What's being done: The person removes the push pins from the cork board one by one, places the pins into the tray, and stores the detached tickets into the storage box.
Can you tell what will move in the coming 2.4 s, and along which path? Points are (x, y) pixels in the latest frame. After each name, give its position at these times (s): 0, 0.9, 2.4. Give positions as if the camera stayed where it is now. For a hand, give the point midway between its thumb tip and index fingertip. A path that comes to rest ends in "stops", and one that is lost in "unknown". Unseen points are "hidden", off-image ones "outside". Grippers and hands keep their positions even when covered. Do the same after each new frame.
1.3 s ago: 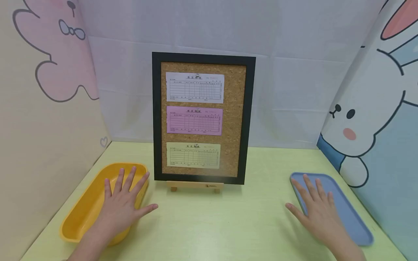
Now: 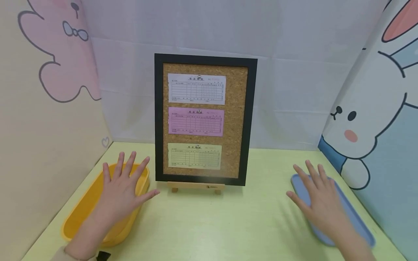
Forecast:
left hand: (153, 175) (159, 134) (169, 82)
right hand: (290, 179) (283, 131) (212, 69)

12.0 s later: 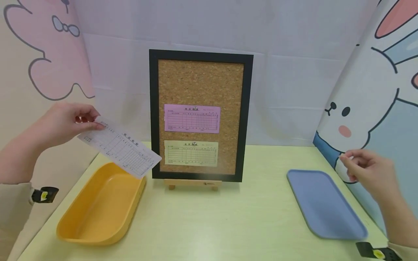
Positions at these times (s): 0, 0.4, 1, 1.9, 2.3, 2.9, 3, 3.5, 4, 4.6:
white paper ticket: (122, 148) (113, 161) (104, 184) (108, 205) stops
small metal push pin: (340, 155) (337, 165) (325, 179) (315, 190) (312, 197) (312, 203) stops
left hand: (98, 127) (94, 140) (97, 160) (108, 179) (114, 182) (120, 183) (120, 183) (123, 177) (127, 164) (135, 147)
right hand: (340, 160) (335, 169) (323, 181) (314, 190) (311, 198) (311, 204) (311, 204) (312, 204) (318, 196) (313, 180)

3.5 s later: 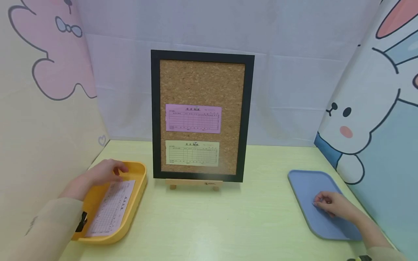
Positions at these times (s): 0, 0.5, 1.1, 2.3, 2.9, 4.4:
left hand: (125, 177) (128, 163) (137, 147) (156, 129) (162, 125) (170, 115)
right hand: (313, 204) (319, 197) (314, 181) (262, 159) (239, 140) (199, 111)

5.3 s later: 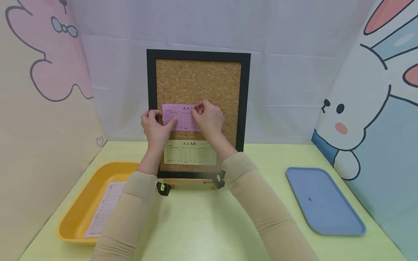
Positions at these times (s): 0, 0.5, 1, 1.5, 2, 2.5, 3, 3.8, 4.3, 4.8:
pink paper ticket: (190, 118) (190, 118) (190, 118) (190, 118) (190, 118) (190, 118) (190, 117) (183, 113) (179, 112) (175, 118)
small metal push pin: (194, 108) (193, 108) (193, 107) (193, 108) (192, 108) (192, 109) (193, 110) (211, 105) (240, 104) (273, 114)
right hand: (194, 108) (193, 108) (193, 108) (193, 108) (193, 108) (193, 108) (194, 110) (212, 105) (242, 104) (275, 114)

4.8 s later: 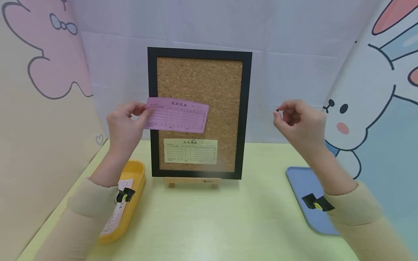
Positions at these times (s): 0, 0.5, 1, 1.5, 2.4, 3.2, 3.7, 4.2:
pink paper ticket: (177, 115) (168, 121) (150, 133) (130, 151) (107, 180) (111, 199) (114, 205) (113, 206)
small metal push pin: (276, 111) (304, 123) (323, 137) (332, 151) (322, 176) (318, 195) (317, 202) (318, 202)
left hand: (149, 108) (139, 107) (126, 114) (113, 128) (103, 154) (113, 173) (120, 180) (122, 182)
right hand: (278, 111) (306, 123) (325, 137) (333, 153) (324, 179) (318, 197) (317, 205) (318, 204)

